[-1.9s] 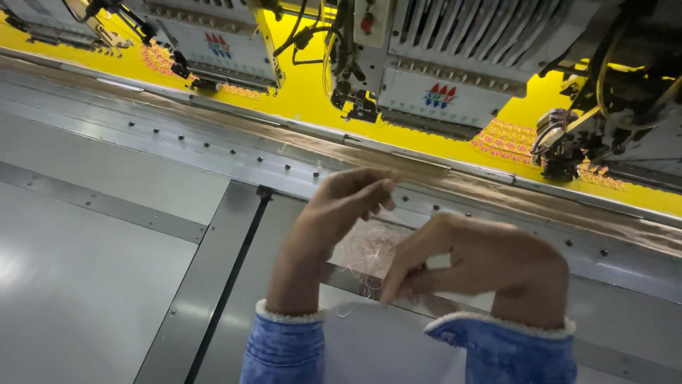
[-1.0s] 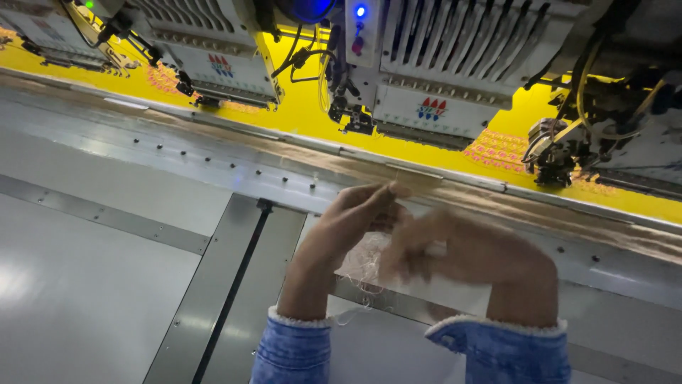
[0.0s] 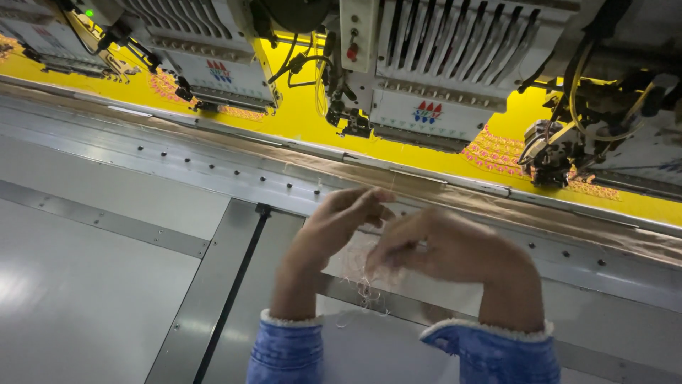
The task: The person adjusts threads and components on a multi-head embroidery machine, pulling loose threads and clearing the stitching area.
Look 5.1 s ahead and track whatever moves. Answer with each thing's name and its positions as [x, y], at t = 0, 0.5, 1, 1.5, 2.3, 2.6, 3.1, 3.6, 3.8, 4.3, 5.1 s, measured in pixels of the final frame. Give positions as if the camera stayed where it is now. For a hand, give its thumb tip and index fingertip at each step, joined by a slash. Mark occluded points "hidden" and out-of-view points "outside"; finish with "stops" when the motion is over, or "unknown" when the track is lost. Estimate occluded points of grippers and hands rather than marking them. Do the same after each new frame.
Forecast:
left hand: [385, 190]/[395, 201] [383, 222]/[395, 221] [371, 201]/[385, 203] [369, 197]/[379, 192] [374, 183]/[391, 195] [383, 188]/[391, 185] [366, 270]/[380, 267] [381, 196]/[388, 191] [365, 220]/[379, 219] [375, 200]/[384, 206] [375, 238]/[393, 247]
right hand: [378, 266]/[367, 272] [409, 168]/[393, 173] [393, 232]/[378, 231] [386, 256]/[371, 260] [385, 261]/[381, 269] [372, 282]/[365, 291] [404, 169]/[395, 163] [372, 284]/[356, 280] [398, 188]/[390, 194] [390, 241]/[373, 244] [389, 138]/[390, 137]

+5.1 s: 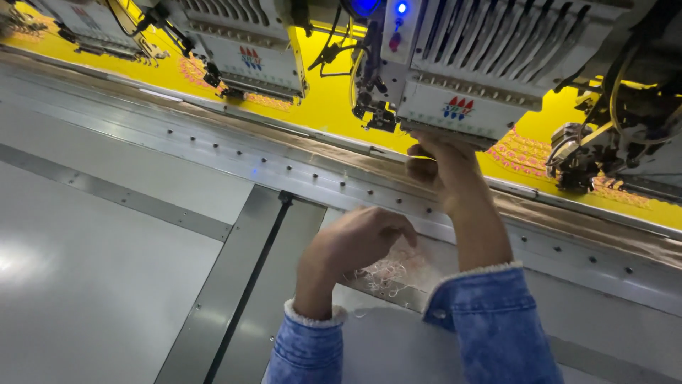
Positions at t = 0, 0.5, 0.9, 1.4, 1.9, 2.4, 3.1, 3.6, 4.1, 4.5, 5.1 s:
tangle of pale pink thread: [392, 270] [392, 270] [392, 270] [392, 270] [392, 270] [392, 270] [392, 270] [402, 270] [416, 318] outside hidden
left hand: [397, 231]/[415, 241] [386, 251]/[401, 269] [382, 244]/[401, 262] [383, 242]/[405, 258] [374, 247]/[398, 260] [375, 244]/[385, 270] [366, 200]/[385, 200] [387, 278]/[382, 243] [407, 324]/[417, 304] outside unknown
right hand: [416, 132]/[416, 132] [419, 146]/[413, 142] [440, 131]/[429, 128] [458, 115]/[448, 105] [447, 116]/[453, 123] [448, 127]/[454, 124] [435, 219]/[413, 227] [419, 263]/[407, 242] [430, 331]/[412, 315] outside unknown

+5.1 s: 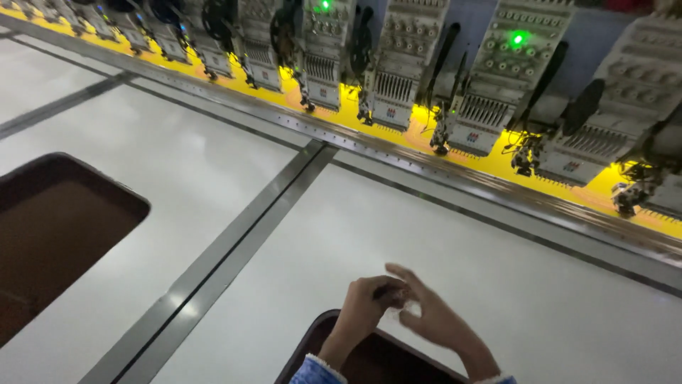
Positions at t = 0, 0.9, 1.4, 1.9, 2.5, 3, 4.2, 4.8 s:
tangle of pale pink thread: [403, 304] outside outside outside outside outside [70, 121] [89, 178]
left hand: [399, 293]/[406, 287] outside outside outside outside outside [115, 91]/[119, 104] outside/[20, 131]
right hand: [406, 315]/[386, 268] outside outside outside outside outside [119, 96]/[126, 96] [101, 177]/[118, 170]

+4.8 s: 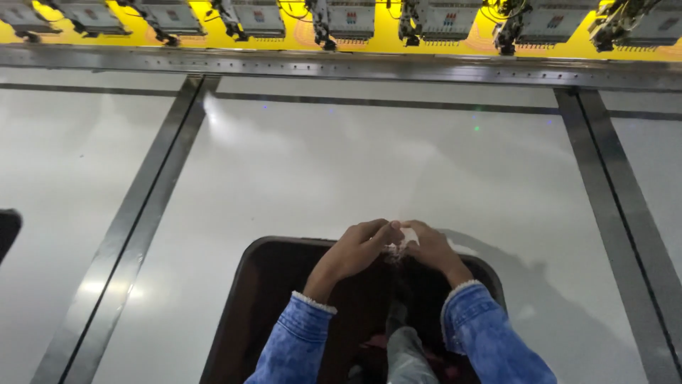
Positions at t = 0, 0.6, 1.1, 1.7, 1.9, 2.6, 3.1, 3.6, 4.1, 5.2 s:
tangle of pale pink thread: [395, 250] [376, 291] hidden hidden hidden hidden hidden hidden hidden hidden
thin pale thread strand: hidden hidden hidden hidden hidden hidden [435, 55] [437, 52] [450, 46] [437, 61]
left hand: [396, 222]/[403, 237] [375, 251]/[378, 251] [403, 209]/[403, 209] [442, 52]/[443, 55] [438, 45]/[439, 45] [429, 45]/[428, 50] [430, 44]/[430, 49] [431, 49]/[432, 47] [445, 34]/[452, 33] [433, 46]/[433, 51]
right hand: [407, 241]/[399, 222] [408, 280]/[390, 273] [441, 236]/[416, 224] [460, 63]/[452, 59] [457, 41]/[454, 41] [438, 51]/[440, 52] [442, 52]/[444, 54] [446, 51]/[444, 54] [451, 56]/[443, 44] [441, 78]/[440, 82]

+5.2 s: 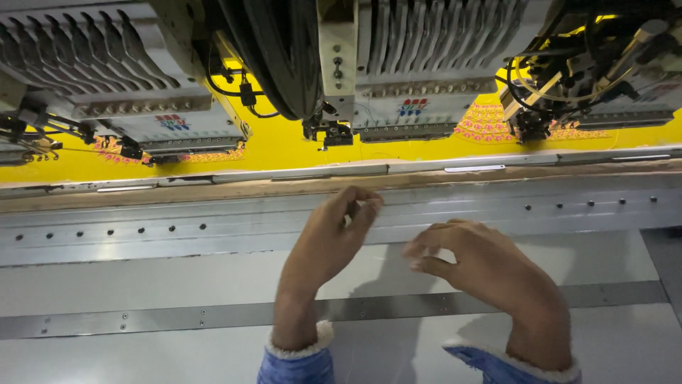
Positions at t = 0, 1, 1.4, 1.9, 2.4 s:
thin pale thread strand: [394, 226] [385, 156] [415, 168] [399, 139] [416, 178]
left hand: [377, 206]/[382, 205] [377, 165]/[386, 157] [400, 155]/[410, 140] [385, 149]/[395, 137] [401, 154]/[416, 138]
right hand: [408, 266]/[406, 258] [400, 115]/[400, 114] [430, 190]/[423, 187] [408, 122]/[405, 120] [429, 201]/[417, 195]

